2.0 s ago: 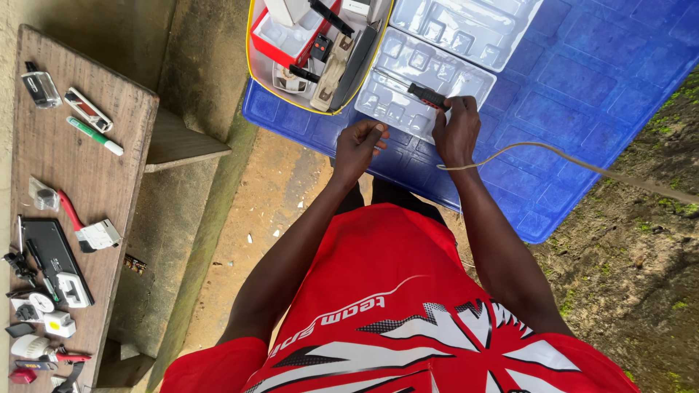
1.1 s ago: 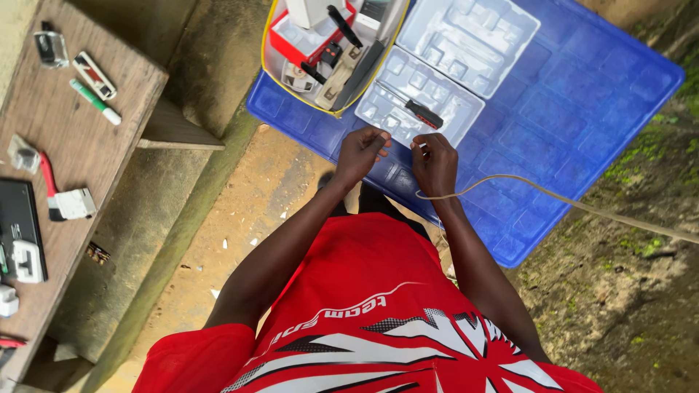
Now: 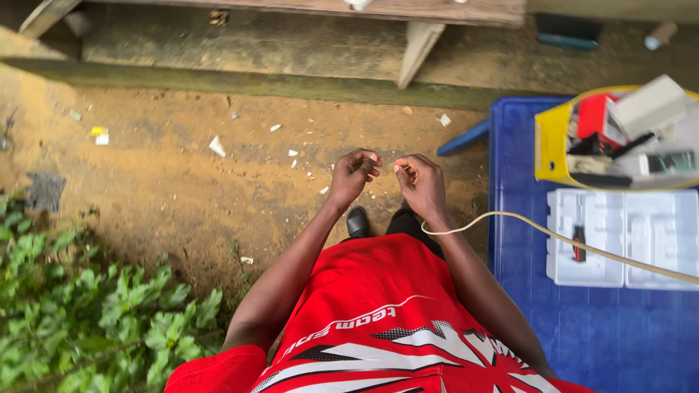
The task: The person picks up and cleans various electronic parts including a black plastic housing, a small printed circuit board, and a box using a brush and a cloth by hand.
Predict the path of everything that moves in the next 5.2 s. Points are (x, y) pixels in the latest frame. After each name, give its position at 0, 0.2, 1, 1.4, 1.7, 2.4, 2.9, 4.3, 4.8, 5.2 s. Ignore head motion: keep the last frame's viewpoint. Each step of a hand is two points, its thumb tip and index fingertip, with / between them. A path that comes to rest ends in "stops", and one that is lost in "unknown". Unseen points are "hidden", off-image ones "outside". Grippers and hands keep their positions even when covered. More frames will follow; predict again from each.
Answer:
left hand: (374, 157)/(379, 158) (339, 153)/(345, 154) (282, 130)/(289, 130) (200, 143)/(207, 140) (130, 156)/(139, 151) (50, 148)/(60, 144) (11, 93)/(22, 91) outside outside outside
right hand: (396, 167)/(398, 165) (359, 159)/(361, 156) (291, 116)/(290, 114) (199, 135)/(201, 133) (126, 140)/(128, 137) (31, 121)/(35, 119) outside outside outside outside

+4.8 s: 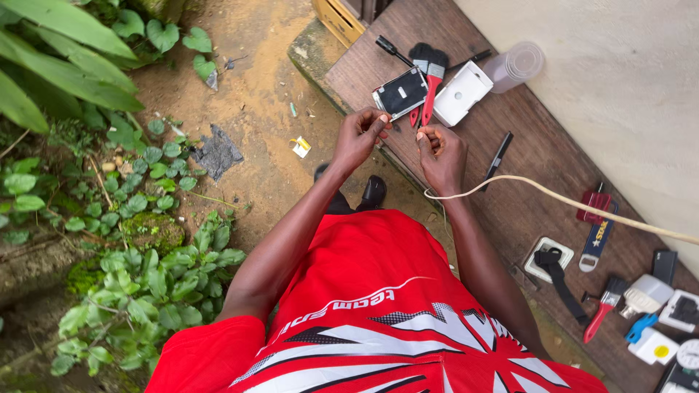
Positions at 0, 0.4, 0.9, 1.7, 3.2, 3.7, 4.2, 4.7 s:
black Y-shaped socket wrench: (415, 64) (415, 64) (421, 70) (436, 56) (454, 43) (468, 101) (459, 230) (468, 348)
left hand: (384, 119)/(389, 120) (392, 77)/(392, 66) (379, 54)/(390, 38) (408, 39)/(412, 28) (446, 80)/(474, 50) (456, 69)/(464, 54) (462, 206)/(473, 202) (483, 339)/(492, 338)
right hand: (419, 135)/(420, 134) (410, 110)/(410, 109) (379, 93)/(381, 92) (393, 87)/(395, 88) (443, 103)/(468, 78) (451, 130)/(446, 138) (434, 247)/(429, 239) (448, 354)/(432, 345)

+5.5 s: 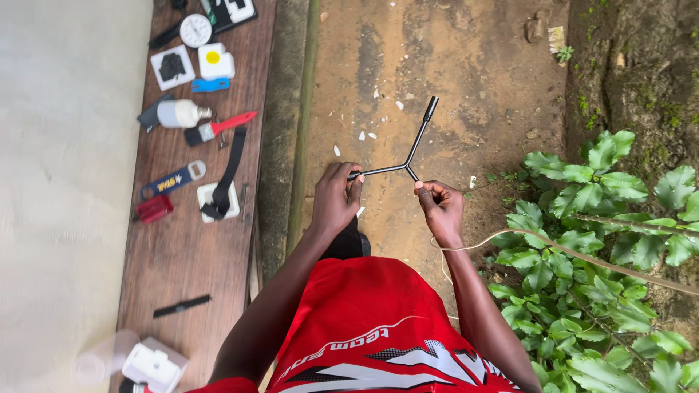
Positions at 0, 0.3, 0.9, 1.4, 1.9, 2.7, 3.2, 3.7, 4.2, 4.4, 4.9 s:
black Y-shaped socket wrench: (406, 165) (402, 101) (390, 30) outside outside outside outside outside outside outside outside
left hand: (359, 178)/(358, 169) (354, 105)/(353, 96) (345, 30)/(345, 26) outside outside outside outside outside outside outside outside
right hand: (418, 184)/(416, 196) (414, 120)/(412, 132) (402, 43)/(403, 56) outside outside outside outside outside outside outside outside

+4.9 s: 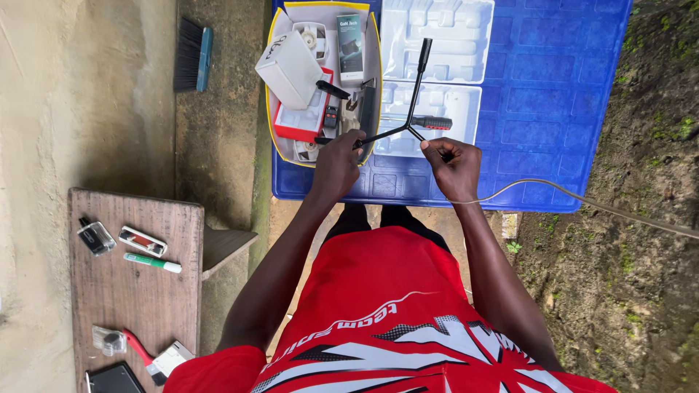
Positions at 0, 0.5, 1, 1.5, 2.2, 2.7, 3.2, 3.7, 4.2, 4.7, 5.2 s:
black Y-shaped socket wrench: (407, 126) (385, 111) (371, 96) (362, 87) (350, 86) (349, 90) stops
left hand: (358, 153)/(362, 134) (344, 154)/(351, 133) (349, 148)/(346, 126) (346, 139)/(348, 128) (343, 134)/(344, 131) (342, 141)/(342, 141) (347, 157)/(350, 152) (355, 178)/(353, 164) (378, 246)/(371, 236) (363, 315)/(352, 311) outside
right hand: (423, 144)/(426, 147) (408, 123)/(412, 126) (389, 88)/(384, 84) (375, 54)/(378, 54) (362, 58)/(355, 23) (370, 119)/(365, 105) (370, 145)/(366, 138) (374, 172)/(369, 167) (392, 230)/(384, 226) (368, 302)/(357, 299) outside

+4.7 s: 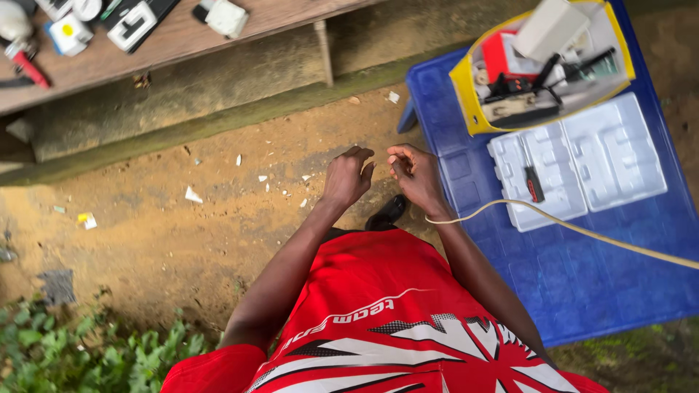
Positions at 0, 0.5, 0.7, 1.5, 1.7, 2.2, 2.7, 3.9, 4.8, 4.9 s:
left hand: (372, 165)/(371, 154) (271, 223)/(267, 214) (237, 247)/(232, 239) (140, 244)/(136, 242) (120, 223)/(117, 221) (56, 219)/(57, 217) outside outside outside outside
right hand: (393, 160)/(389, 151) (289, 217)/(286, 209) (257, 234)/(254, 226) (136, 227)/(132, 223) (115, 209)/(113, 205) (53, 207)/(53, 206) outside outside outside outside

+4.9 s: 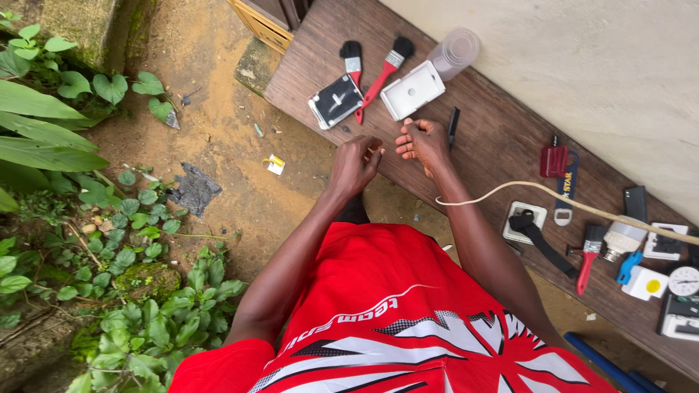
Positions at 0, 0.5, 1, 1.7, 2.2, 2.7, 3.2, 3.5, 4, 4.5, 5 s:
small white box tray: (413, 90) (413, 94) (430, 117) (484, 197) (517, 286) outside outside outside outside outside outside
left hand: (381, 151)/(379, 144) (354, 126)/(353, 119) (408, 122)/(396, 105) (461, 199)/(477, 181) (496, 291)/(508, 276) outside outside outside outside outside outside
right hand: (406, 120)/(404, 131) (400, 110)/(397, 126) (421, 139)/(415, 146) (472, 219)/(478, 211) (509, 316)/(515, 305) outside outside outside outside outside outside

